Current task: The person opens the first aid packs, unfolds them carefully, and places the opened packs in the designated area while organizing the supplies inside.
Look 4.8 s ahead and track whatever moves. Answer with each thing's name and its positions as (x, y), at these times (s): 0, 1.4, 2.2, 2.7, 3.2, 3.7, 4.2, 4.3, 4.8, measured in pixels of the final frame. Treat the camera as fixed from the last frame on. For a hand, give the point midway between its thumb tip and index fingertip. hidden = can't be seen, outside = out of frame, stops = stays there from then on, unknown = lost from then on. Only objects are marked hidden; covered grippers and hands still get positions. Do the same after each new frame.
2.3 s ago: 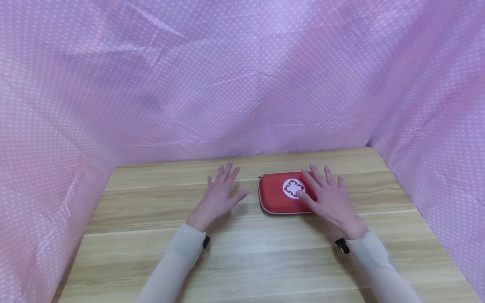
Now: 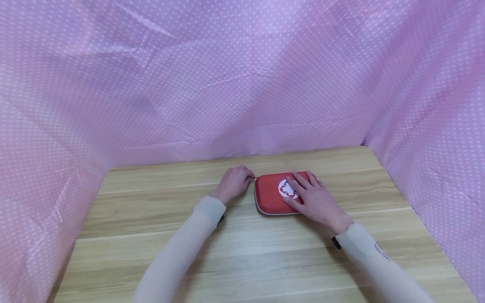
red zippered first aid case: (288, 193) (288, 193) (288, 193) (287, 193) (288, 193) (288, 193) (288, 196) (287, 197) (279, 202)
left hand: (251, 179) (247, 196) (249, 205) (250, 211) (253, 216) (257, 221) (251, 214) (249, 211) (242, 194)

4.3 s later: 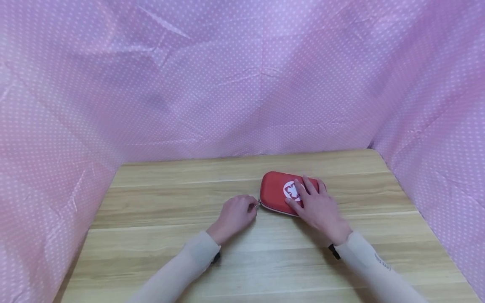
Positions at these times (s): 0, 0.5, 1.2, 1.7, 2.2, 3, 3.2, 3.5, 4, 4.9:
red zippered first aid case: (293, 195) (285, 200) (275, 208) stops
left hand: (255, 209) (248, 192) (248, 182) (247, 181) (245, 183) (243, 189) (242, 191) (242, 194) (242, 199) (243, 209)
right hand: (292, 195) (288, 212) (279, 229) (267, 205) stops

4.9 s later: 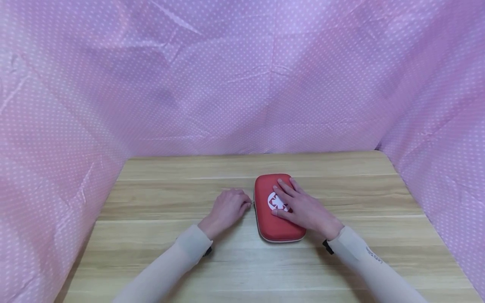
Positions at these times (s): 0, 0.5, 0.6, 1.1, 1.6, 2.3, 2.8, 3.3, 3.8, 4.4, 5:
left hand: (248, 207) (248, 211) (249, 212) (249, 218) (250, 225) (251, 233) (254, 240) (248, 232) (239, 213) (238, 197) (243, 189)

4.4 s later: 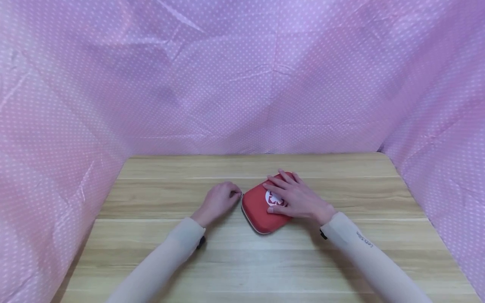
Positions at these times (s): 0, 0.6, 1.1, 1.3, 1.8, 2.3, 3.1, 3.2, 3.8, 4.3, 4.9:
left hand: (238, 196) (243, 188) (243, 189) (242, 190) (239, 192) (238, 194) (237, 201) (237, 203) (238, 208) (239, 213) (239, 221)

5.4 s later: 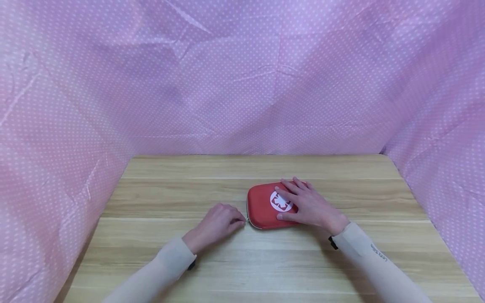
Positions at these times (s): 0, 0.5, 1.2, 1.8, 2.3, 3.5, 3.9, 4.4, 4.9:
left hand: (243, 226) (244, 228) (249, 234) (255, 238) (255, 232) (262, 195) (261, 196) (257, 201) (250, 207)

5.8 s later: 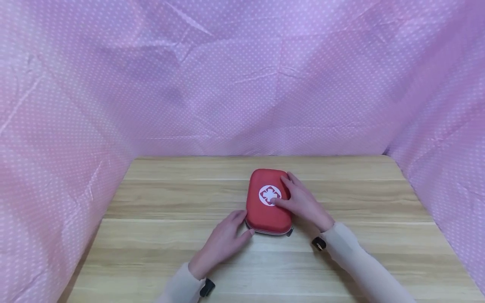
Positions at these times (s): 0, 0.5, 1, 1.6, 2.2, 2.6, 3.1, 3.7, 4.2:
red zippered first aid case: (269, 201) (270, 201) (269, 200) (271, 199) (274, 199) (275, 199) (282, 199) (288, 199) (291, 199)
left hand: (248, 222) (245, 212) (250, 198) (252, 189) (264, 185) (276, 186) (264, 190) (254, 196) (254, 201)
right hand: (276, 189) (274, 188) (280, 190) (280, 200) (271, 210) (282, 208) (303, 204) (318, 198) (330, 197)

